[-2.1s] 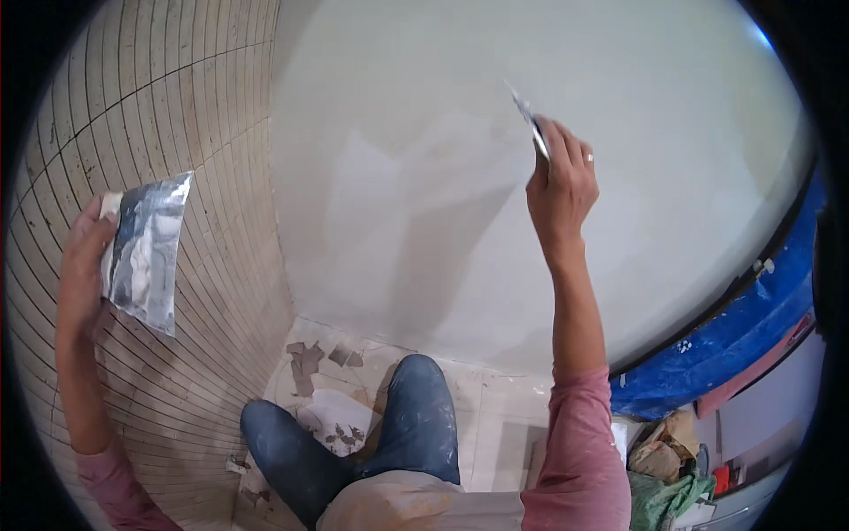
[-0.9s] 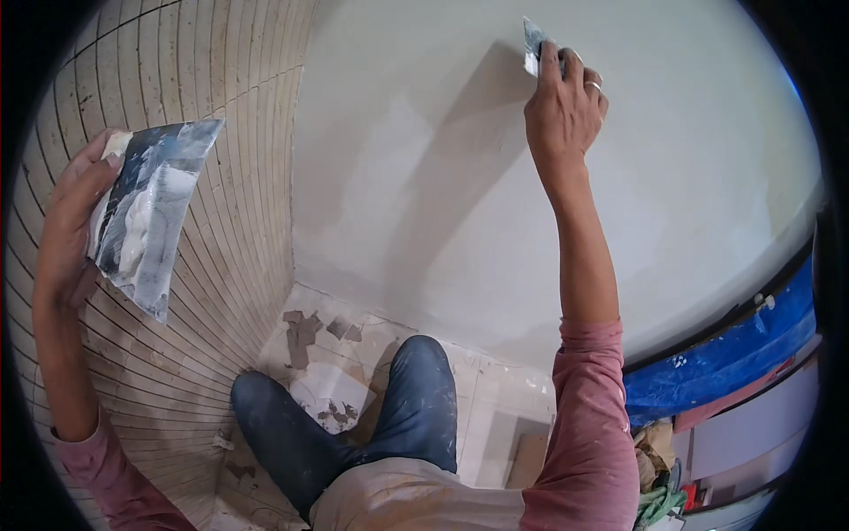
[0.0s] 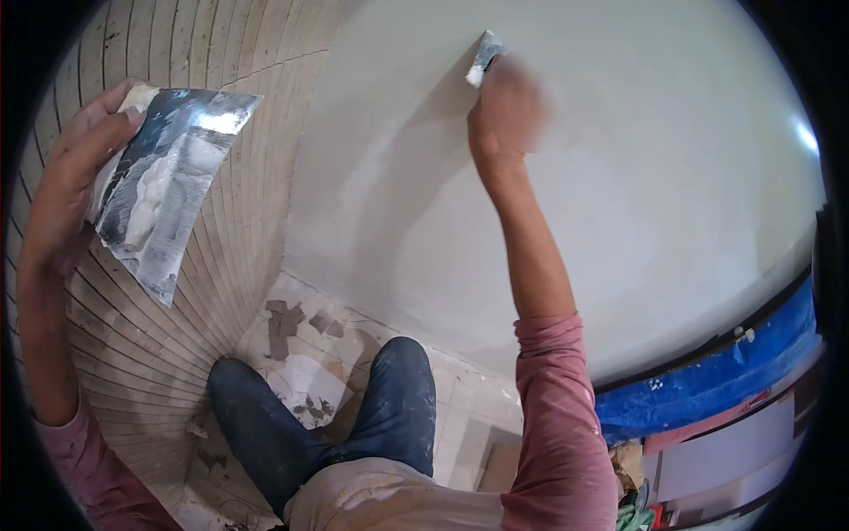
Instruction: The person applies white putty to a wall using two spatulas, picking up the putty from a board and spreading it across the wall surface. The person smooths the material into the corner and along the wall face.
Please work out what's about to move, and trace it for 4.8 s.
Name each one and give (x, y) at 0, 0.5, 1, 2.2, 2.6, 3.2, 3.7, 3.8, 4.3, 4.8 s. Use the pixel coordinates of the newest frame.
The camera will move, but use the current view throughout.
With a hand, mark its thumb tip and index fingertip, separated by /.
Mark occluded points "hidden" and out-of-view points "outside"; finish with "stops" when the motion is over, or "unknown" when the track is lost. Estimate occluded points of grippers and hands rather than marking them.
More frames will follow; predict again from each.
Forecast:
wide metal putty spatula: (167, 186) (179, 175) (169, 183) (172, 191) (176, 183) (182, 190) (167, 190) (169, 193) (171, 203) (164, 204)
wide metal putty spatula: (487, 61) (428, 189) (464, 66) (396, 148) (435, 132) (424, 215) (516, 103) (480, 140) (544, 150) (477, 198)
left hand: (135, 109)/(150, 92) (153, 106)/(181, 93) (137, 111)/(163, 108) (137, 119)/(166, 116) (142, 113)/(172, 94) (145, 125)/(173, 98) (134, 123)/(141, 100) (133, 127)/(139, 102) (145, 136)/(167, 131) (145, 145)/(165, 133)
right hand: (499, 87)/(509, 58) (417, 199)/(416, 178) (458, 82)/(466, 52) (387, 166)/(386, 137) (437, 141)/(434, 115) (421, 225)/(412, 198) (520, 121)/(521, 89) (481, 155)/(479, 123) (554, 166)/(553, 132) (473, 218)/(470, 188)

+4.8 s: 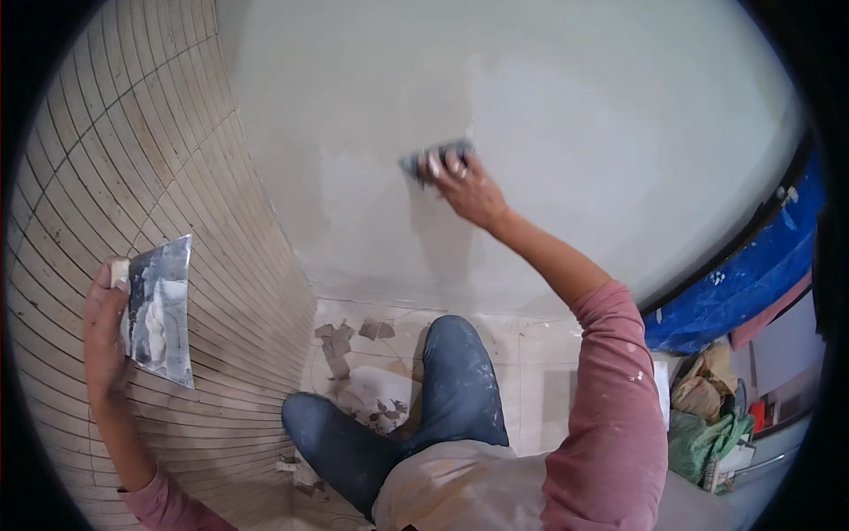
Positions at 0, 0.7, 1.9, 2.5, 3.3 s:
wide metal putty spatula: (158, 311) (334, 333) (324, 346) (335, 375) (309, 334)
wide metal putty spatula: (438, 163) (372, 356) (357, 376) (382, 326) (356, 355)
left hand: (123, 281)/(134, 263) (311, 344)/(314, 330) (313, 366)/(316, 352) (306, 377)/(307, 361) (283, 335)/(286, 327)
right hand: (444, 183)/(424, 158) (392, 368)/(365, 368) (376, 387)/(349, 384) (388, 310)/(373, 313) (380, 371)/(351, 374)

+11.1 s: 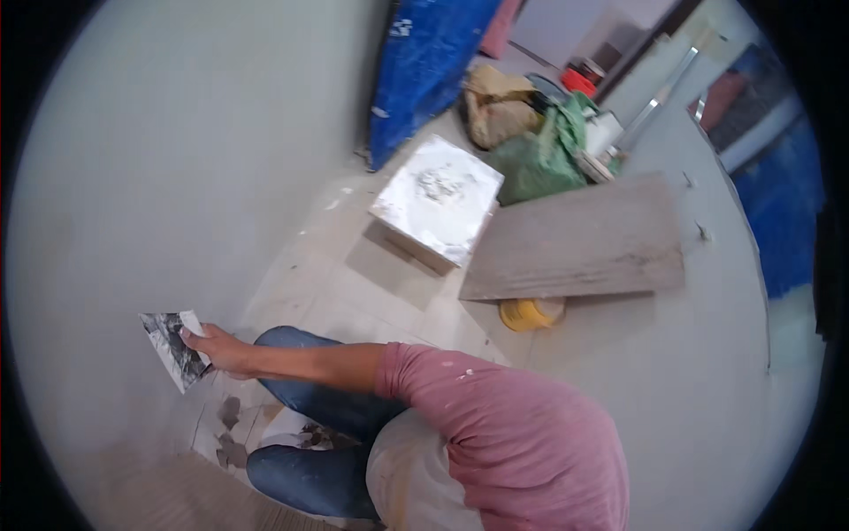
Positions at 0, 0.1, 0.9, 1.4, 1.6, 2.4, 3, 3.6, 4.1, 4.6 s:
wide metal putty spatula: hidden hidden hidden hidden hidden hidden hidden (314, 279) (326, 286) (369, 274)
wide metal putty spatula: (178, 346) (190, 340) (303, 244) (290, 244) (347, 315) (376, 242) (473, 197) (472, 199) (458, 194) (464, 182)
right hand: (184, 325)/(179, 332) (200, 313)/(190, 324) (336, 225)/(295, 225) (340, 238)/(298, 231) (367, 300)/(342, 295) (433, 239)/(389, 220) (492, 197)/(479, 191) (487, 192)/(472, 192) (479, 191)/(462, 189) (476, 178)/(480, 179)

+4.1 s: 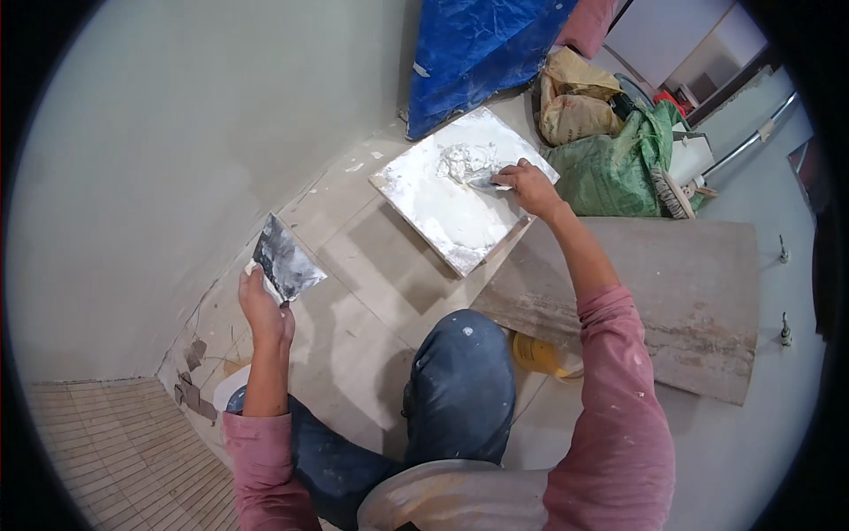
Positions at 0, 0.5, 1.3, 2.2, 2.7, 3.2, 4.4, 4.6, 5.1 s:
wide metal putty spatula: (284, 260) (342, 256) (363, 213) (341, 228) (357, 246) (323, 240) (178, 285) (175, 280) (152, 300)
wide metal putty spatula: (490, 182) (497, 167) (420, 220) (408, 204) (429, 204) (398, 207) (137, 158) hidden hidden
left hand: (259, 263)/(263, 253) (325, 244)/(329, 236) (331, 219)/(334, 210) (311, 245)/(310, 234) (318, 251)/(320, 234) (278, 229)/(296, 214) (156, 295)/(160, 280) (155, 290)/(160, 277) (131, 316)/(139, 302)
right hand: (517, 183)/(497, 176) (512, 165)/(520, 168) (441, 230)/(413, 200) (421, 220)/(407, 211) (445, 203)/(432, 193) (410, 201)/(393, 193) (135, 154)/(146, 150) unknown

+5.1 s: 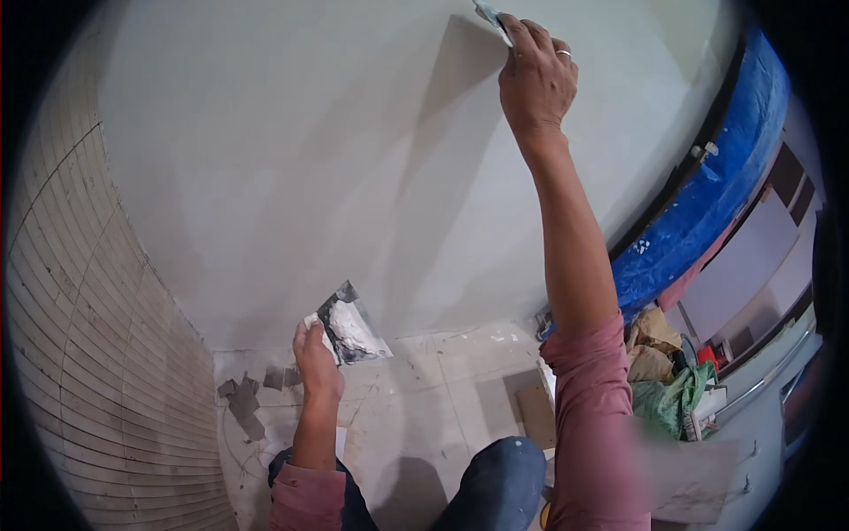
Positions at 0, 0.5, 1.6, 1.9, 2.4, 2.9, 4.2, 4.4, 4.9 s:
wide metal putty spatula: (348, 327) (324, 326) (325, 325) (323, 325) (325, 325) (330, 328) (342, 332) stops
wide metal putty spatula: (495, 21) (423, 162) (466, 27) (383, 49) (491, 51) (451, 172) (492, 78) (467, 175) (544, 94)
left hand: (320, 319)/(318, 310) (292, 320)/(296, 309) (295, 319)/(301, 311) (295, 318)/(303, 310) (295, 319)/(303, 312) (299, 320)/(306, 312) (314, 323)/(319, 315) (307, 325)/(314, 317) (314, 325)/(321, 317)
right hand: (520, 45)/(504, 14) (441, 168)/(418, 147) (492, 43)/(468, 15) (418, 70)/(389, 44) (514, 78)/(489, 49) (467, 182)/(438, 166) (513, 101)/(493, 70) (482, 183)/(458, 164) (558, 111)/(544, 84)

